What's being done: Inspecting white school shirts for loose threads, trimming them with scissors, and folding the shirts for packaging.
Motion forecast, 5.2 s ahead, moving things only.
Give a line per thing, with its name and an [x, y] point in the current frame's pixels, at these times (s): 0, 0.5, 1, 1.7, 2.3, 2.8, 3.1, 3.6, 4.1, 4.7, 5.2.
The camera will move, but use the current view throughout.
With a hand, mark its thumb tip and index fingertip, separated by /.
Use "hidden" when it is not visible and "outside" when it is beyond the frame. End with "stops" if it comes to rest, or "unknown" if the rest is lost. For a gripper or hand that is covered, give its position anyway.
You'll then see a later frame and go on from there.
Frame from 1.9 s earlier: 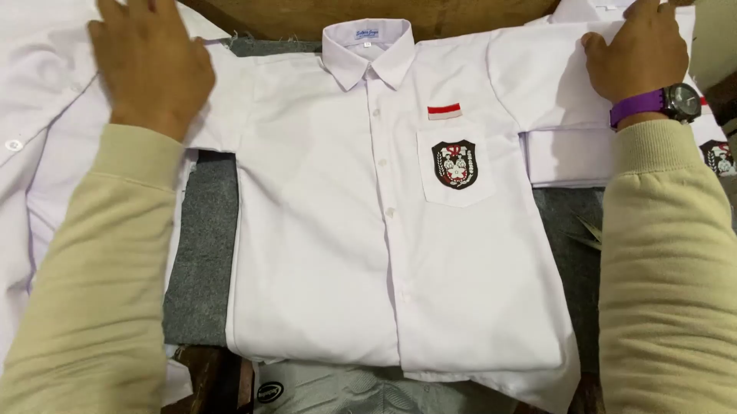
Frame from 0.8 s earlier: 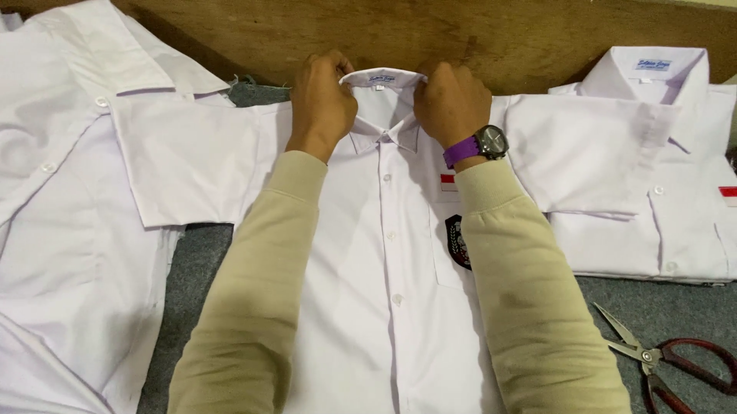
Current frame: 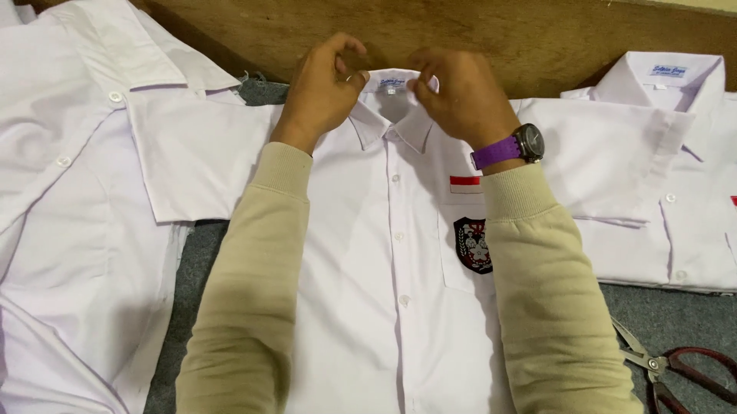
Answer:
white short-sleeved school shirt with badge: [403, 299] [403, 296] [399, 311] [390, 335] [384, 380] [390, 381] [396, 365] [391, 358] [389, 370] [391, 368] [390, 376]
left hand: [363, 75]/[366, 58] [362, 115]/[374, 113] [434, 161]/[442, 133] outside outside outside/[410, 413] outside outside/[402, 408] outside outside outside
right hand: [411, 80]/[418, 91] [389, 136]/[386, 131] [453, 154]/[436, 134] [387, 269]/[400, 219] [400, 281]/[402, 248] outside outside outside/[440, 408] outside outside/[430, 406] outside/[428, 400]

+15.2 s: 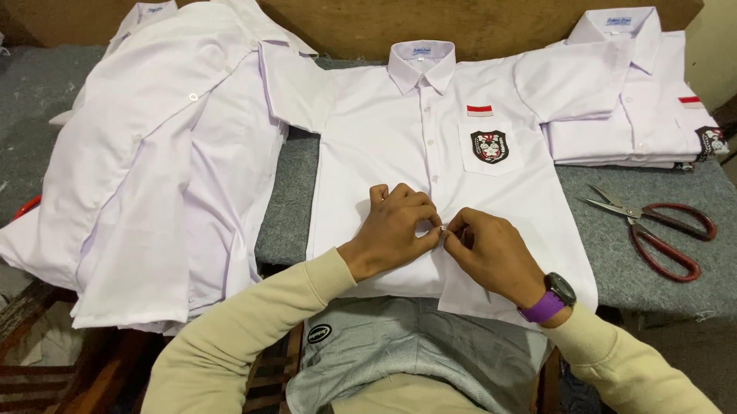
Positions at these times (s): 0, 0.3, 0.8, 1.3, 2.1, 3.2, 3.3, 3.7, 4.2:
left hand: [438, 229]/[433, 231] [438, 227]/[434, 227] [439, 228]/[443, 226] [443, 226]/[440, 229] [463, 273]/[469, 279] [451, 280]/[465, 291] [455, 315]/[450, 317] [388, 228]/[389, 197] [336, 269]/[301, 243]
right hand: [447, 235]/[453, 236] [455, 234]/[453, 224] [457, 222]/[451, 231] [460, 222]/[454, 235] [465, 152]/[469, 149] [420, 86]/[424, 83] [422, 90]/[420, 65] [424, 182]/[413, 165] [459, 279]/[452, 226]

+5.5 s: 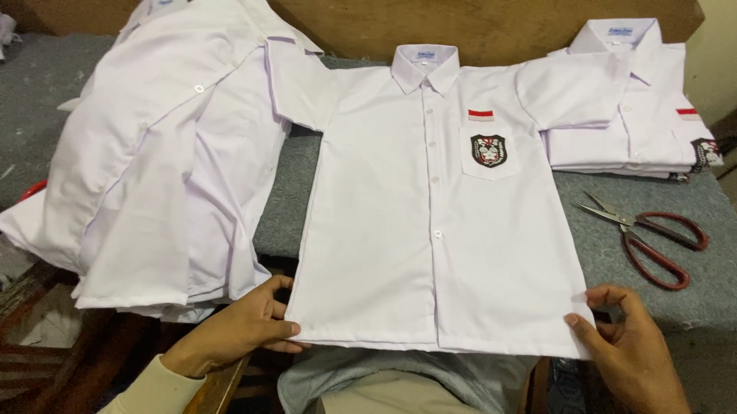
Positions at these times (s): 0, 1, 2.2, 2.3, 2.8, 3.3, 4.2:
left hand: [302, 327]/[305, 296] [293, 126]/[278, 100] [319, 57]/[325, 39] [352, 71]/[355, 59] [401, 78]/[388, 67] [393, 80]/[382, 63] [395, 170]/[392, 139]
right hand: [576, 316]/[591, 297] [636, 98]/[652, 96] [614, 50]/[626, 28] [552, 45]/[552, 38] [430, 73]/[437, 66] [413, 99]/[415, 77] [360, 104]/[363, 89]

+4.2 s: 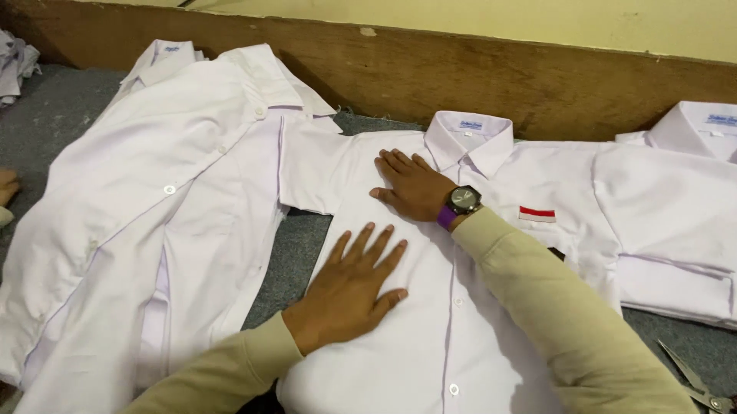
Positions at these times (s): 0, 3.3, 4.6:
left hand: [405, 293]/[405, 245] outside/[267, 411] unknown
right hand: [372, 187]/[378, 162] [348, 182]/[343, 168] [381, 169]/[378, 153]

